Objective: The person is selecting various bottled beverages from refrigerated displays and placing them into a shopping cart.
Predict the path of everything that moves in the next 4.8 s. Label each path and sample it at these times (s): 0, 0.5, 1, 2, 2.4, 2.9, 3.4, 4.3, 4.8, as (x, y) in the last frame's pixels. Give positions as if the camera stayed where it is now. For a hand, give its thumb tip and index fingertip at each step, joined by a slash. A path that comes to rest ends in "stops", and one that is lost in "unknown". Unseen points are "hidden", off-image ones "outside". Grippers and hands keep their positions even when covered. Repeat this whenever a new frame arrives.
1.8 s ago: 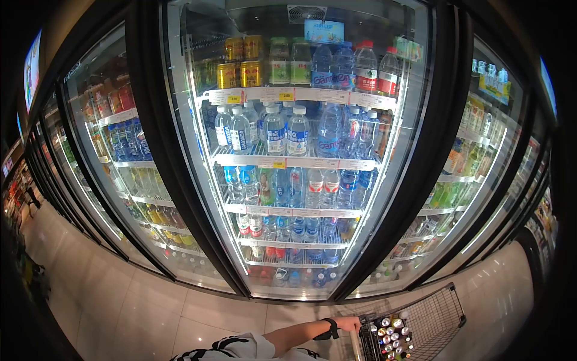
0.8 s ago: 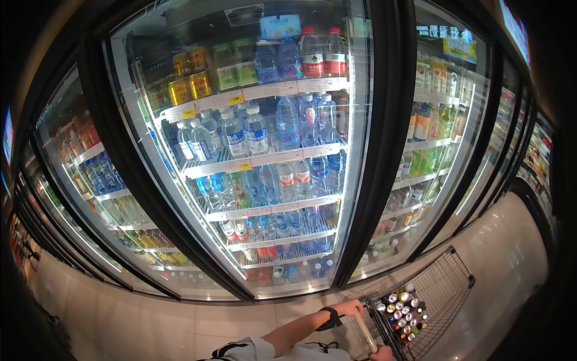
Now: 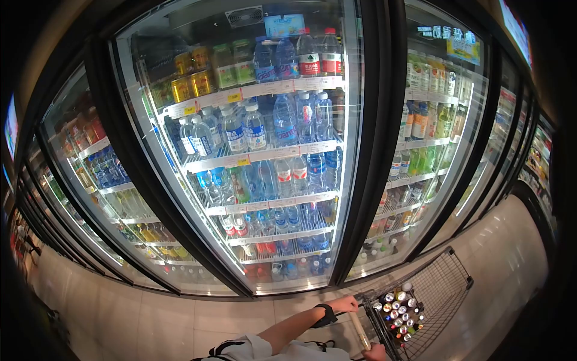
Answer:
metal shopping cart: (416, 305) (420, 302) (415, 314) (373, 336) (381, 337) (404, 339) (416, 332) (439, 300) (461, 282)
left hand: (356, 308)/(356, 308) (356, 308)/(359, 310) (350, 316)/(354, 318) (302, 339)/(308, 340) (297, 332)/(306, 333) (306, 347)/(310, 341) (319, 359)/(319, 356) (381, 330)/(381, 328) (413, 306)/(412, 304)
right hand: (363, 352)/(368, 351) (363, 351)/(365, 347) (359, 360)/(364, 358) outside outside outside outside outside (431, 342)/(432, 342)

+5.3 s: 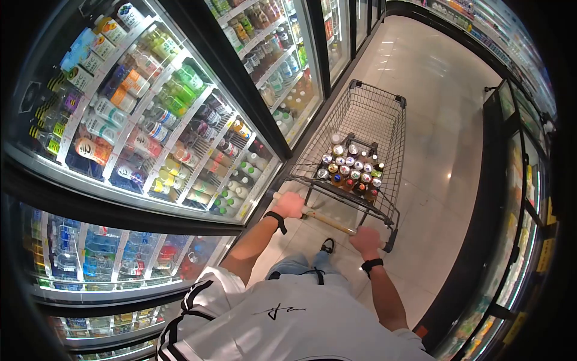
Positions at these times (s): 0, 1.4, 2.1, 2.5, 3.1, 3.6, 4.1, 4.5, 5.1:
metal shopping cart: (360, 149) (373, 52) (387, 27) (386, 22) (384, 23) (383, 29) (376, 39) (366, 54) (363, 66)
left hand: (298, 209)/(296, 205) (342, 84)/(340, 83) (363, 50)/(361, 51) (368, 43)/(366, 43) (367, 44)/(365, 44) (365, 53)/(364, 52) (358, 67)/(357, 66) (347, 85)/(347, 84) (340, 106)/(338, 105)
right hand: (356, 235)/(360, 233) (389, 101)/(392, 102) (404, 62)/(405, 62) (404, 52)/(406, 53) (404, 56)/(406, 56) (403, 63)/(406, 64) (399, 80)/(403, 81) (392, 99)/(397, 100) (388, 125)/(394, 123)

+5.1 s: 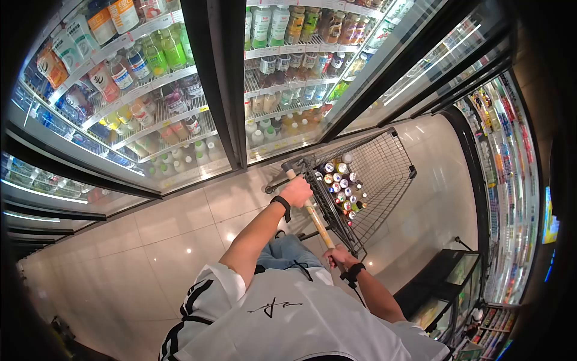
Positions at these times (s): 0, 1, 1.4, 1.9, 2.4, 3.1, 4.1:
metal shopping cart: (360, 180) (371, 221) (375, 242) (380, 242) (389, 232) (429, 213) (459, 190)
left hand: (299, 198)/(299, 194) (298, 252)/(298, 247) (304, 277)/(303, 272) (305, 280)/(304, 275) (319, 251)/(318, 247) (384, 211)/(383, 208) (434, 188)/(433, 186)
right hand: (325, 252)/(331, 255) (334, 290)/(340, 293) (343, 305)/(346, 302) (339, 309)/(341, 306) (343, 293)/(343, 292) (393, 258)/(391, 258) (441, 223)/(439, 224)

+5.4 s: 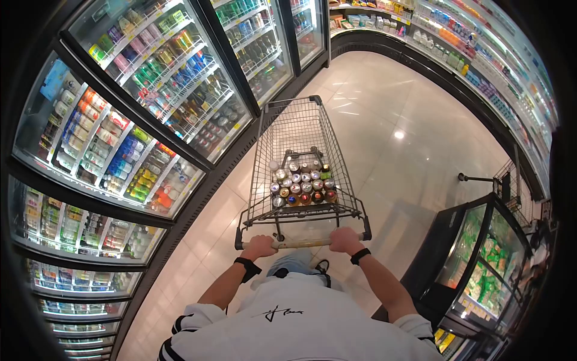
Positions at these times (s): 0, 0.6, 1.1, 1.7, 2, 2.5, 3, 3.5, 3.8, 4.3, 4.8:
metal shopping cart: (298, 161) (279, 130) (274, 115) (279, 108) (263, 118) (237, 145) (223, 150) (210, 151) (194, 169) (165, 215) (142, 241)
left hand: (273, 247)/(268, 244) (305, 216)/(300, 215) (321, 181)/(315, 185) (343, 161)/(339, 166) (340, 159)/(336, 165) (323, 157)/(323, 162) (306, 141)/(306, 147) (283, 134)/(282, 140) (265, 148)/(266, 155) (224, 188)/(225, 195) (185, 218)/(187, 223)
right hand: (334, 243)/(336, 239) (354, 181)/(356, 179) (355, 141)/(355, 139) (356, 114)/(354, 113) (343, 112)/(342, 110) (318, 110)/(315, 108) (289, 101)/(285, 100) (252, 102)/(250, 104) (236, 116)/(234, 117) (199, 153)/(196, 155) (162, 184)/(160, 185)

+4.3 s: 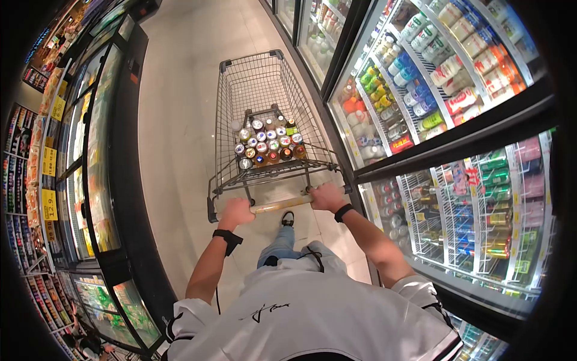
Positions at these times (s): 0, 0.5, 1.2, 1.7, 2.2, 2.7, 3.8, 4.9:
metal shopping cart: (262, 120) (252, 84) (244, 48) (237, 32) (230, 21) (227, 10) outside outside
left hand: (251, 214)/(248, 209) (249, 145)/(245, 143) (243, 76)/(239, 78) (225, 44)/(223, 46) (216, 28)/(214, 30) (219, 8)/(218, 11) outside outside
right hand: (317, 199)/(318, 194) (311, 126)/(313, 122) (294, 58)/(296, 58) (273, 32)/(275, 32) (258, 15)/(261, 14) outside outside outside

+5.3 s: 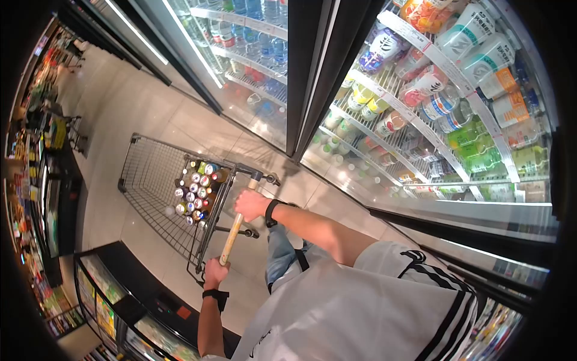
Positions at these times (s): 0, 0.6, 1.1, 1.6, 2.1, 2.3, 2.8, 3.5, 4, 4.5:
metal shopping cart: (179, 186) (164, 174) (161, 168) (164, 175) (168, 180) (170, 180) (162, 168) stops
black-framed glass fridge door: (433, 113) (433, 113) (425, 117) (415, 124) (429, 175) (459, 242) (441, 309) (417, 300) stops
pale yellow drink bottle: (359, 97) (359, 97) (359, 97) (359, 97) (359, 97) (359, 97) (359, 97) (354, 89) (353, 90) (357, 117)
left hand: (228, 261)/(224, 260) (205, 245)/(201, 243) (206, 243)/(203, 238) (209, 246)/(207, 238) (212, 252)/(206, 245) (217, 256)/(209, 246) (273, 231)/(266, 212) (360, 92)/(349, 76) (365, 93)/(354, 76) (363, 123)/(359, 108)
right hand: (248, 212)/(248, 207) (270, 135)/(279, 125) (304, 92)/(320, 90) (286, 144)/(301, 136) (267, 295)/(276, 292) (288, 332)/(293, 330) outside/(335, 359) outside outside/(340, 360) outside/(349, 359)

